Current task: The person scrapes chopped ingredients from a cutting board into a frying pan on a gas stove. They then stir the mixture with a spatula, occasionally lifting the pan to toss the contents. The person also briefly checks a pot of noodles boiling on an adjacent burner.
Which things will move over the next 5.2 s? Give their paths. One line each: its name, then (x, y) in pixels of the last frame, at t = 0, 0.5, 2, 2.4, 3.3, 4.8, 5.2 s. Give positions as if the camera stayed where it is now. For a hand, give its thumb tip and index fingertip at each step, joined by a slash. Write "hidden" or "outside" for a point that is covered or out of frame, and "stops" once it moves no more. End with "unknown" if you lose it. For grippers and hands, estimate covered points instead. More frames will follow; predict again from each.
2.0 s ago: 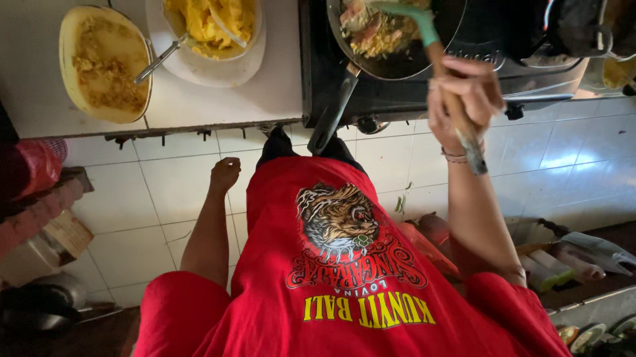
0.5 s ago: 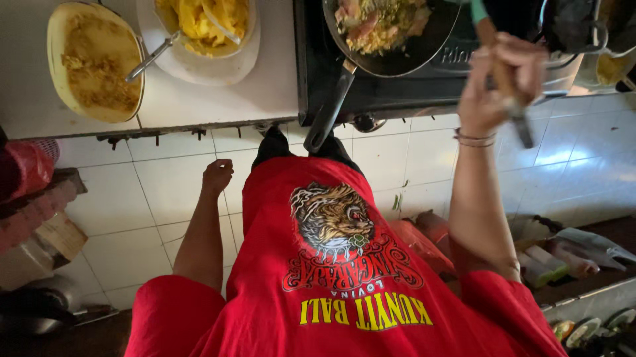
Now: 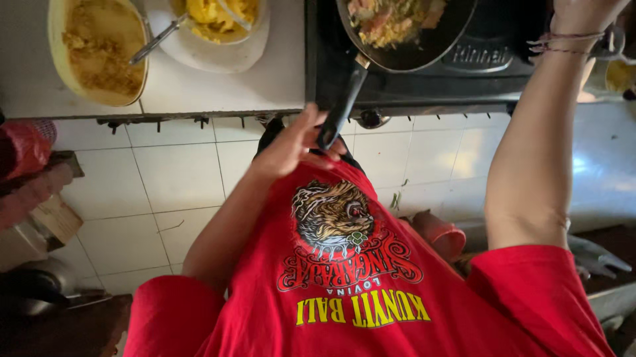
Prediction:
green spatula with wooden handle: hidden hidden (451, 62) (465, 65) (478, 44) outside outside
black frying pan: (404, 10) (395, 10) (394, 18) outside (442, 3) (430, 7) outside
left hand: (303, 110)/(332, 118) (327, 112)/(347, 115) (320, 109)/(337, 114) (317, 114)/(325, 110) (328, 131)/(321, 112) (326, 136)/(322, 115) (321, 131)/(319, 110)

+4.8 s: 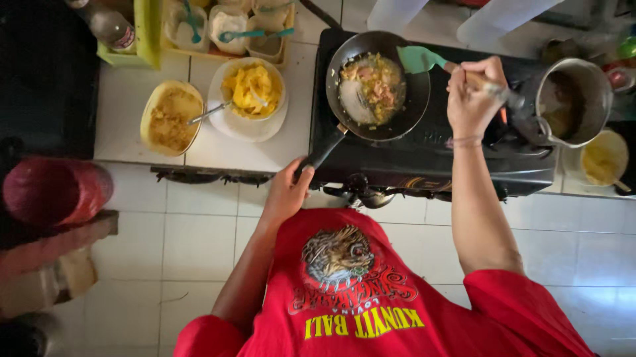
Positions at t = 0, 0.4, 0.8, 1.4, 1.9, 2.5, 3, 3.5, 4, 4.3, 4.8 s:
green spatula with wooden handle: (459, 72) (399, 44) (384, 94) (394, 112) (409, 116) (398, 117) (380, 110) (414, 138) (405, 115) (406, 111) (397, 125)
black frying pan: (378, 86) (367, 77) (364, 77) (367, 76) (367, 80) (366, 78) (365, 78) (366, 80) stops
right hand: (457, 63)/(462, 70) (391, 39)/(396, 46) (383, 94)/(388, 97) (395, 118)/(399, 122) (403, 123)/(407, 128) (390, 118)/(394, 123) (379, 110)/(383, 118) (407, 139)/(411, 144) (405, 122)/(409, 127) (404, 114)/(408, 118) (394, 126)/(397, 132)

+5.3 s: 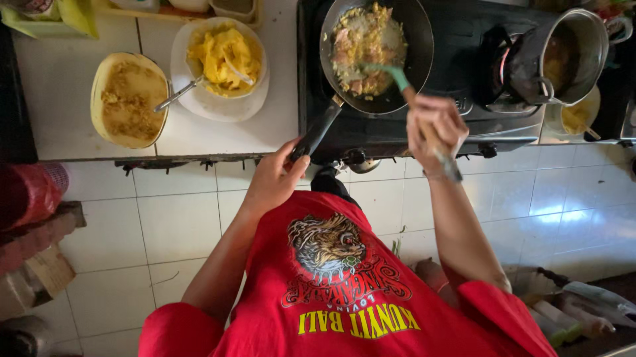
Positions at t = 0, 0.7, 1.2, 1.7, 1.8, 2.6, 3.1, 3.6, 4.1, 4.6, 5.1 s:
green spatula with wooden handle: (414, 105) (398, 117) (465, 35) (416, 43) (405, 45) (405, 128) (417, 112) (451, 87) (412, 89) (409, 105) (397, 113)
left hand: (307, 158)/(304, 137) (307, 159)/(305, 138) (307, 161)/(305, 140) (308, 160)/(308, 139) (308, 158)/(306, 138) (308, 160)/(305, 140) (309, 160)/(306, 141) (306, 160)/(305, 140) (283, 155)/(290, 144) (344, 177)/(349, 173) (393, 157)/(396, 150)
right hand: (404, 105)/(410, 114) (396, 118)/(405, 126) (480, 23)/(486, 34) unknown

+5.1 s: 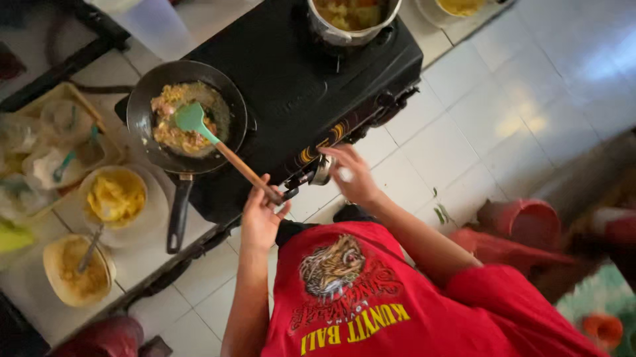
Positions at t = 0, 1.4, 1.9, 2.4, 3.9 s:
left hand: (256, 194)/(265, 182) (463, 97)/(457, 100) (477, 106)/(468, 108) (530, 114)/(521, 116) (540, 110)/(528, 109)
right hand: (332, 175)/(323, 156) (617, 2)/(609, 1) outside outside outside

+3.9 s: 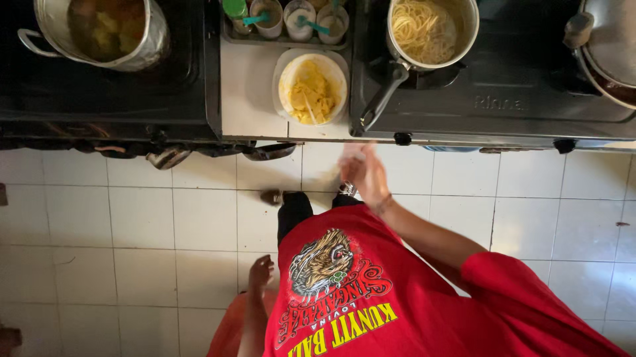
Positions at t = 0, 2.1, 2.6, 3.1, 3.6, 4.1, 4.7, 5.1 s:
left hand: (275, 246)/(277, 237) (206, 261)/(209, 254) (167, 266)/(171, 259) (40, 252)/(45, 244) outside outside outside outside

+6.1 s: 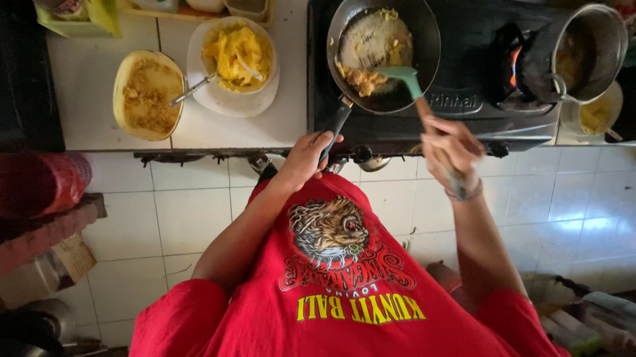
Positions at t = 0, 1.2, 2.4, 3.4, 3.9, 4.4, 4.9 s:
green spatula with wooden handle: (426, 115) (409, 124) (427, 89) (406, 84) (425, 90) (427, 92) (418, 104)
left hand: (328, 133)/(340, 141) (333, 141)/(337, 144) (335, 141)/(340, 140) (338, 143)/(340, 143) (333, 139)/(336, 140) (324, 139)/(321, 133) (320, 140)/(326, 131)
right hand: (423, 139)/(428, 144) (415, 133)/(426, 141) (429, 107)/(437, 112) (404, 93)/(414, 100) (419, 101)/(430, 110) (424, 100)/(433, 109) (419, 117)/(424, 121)

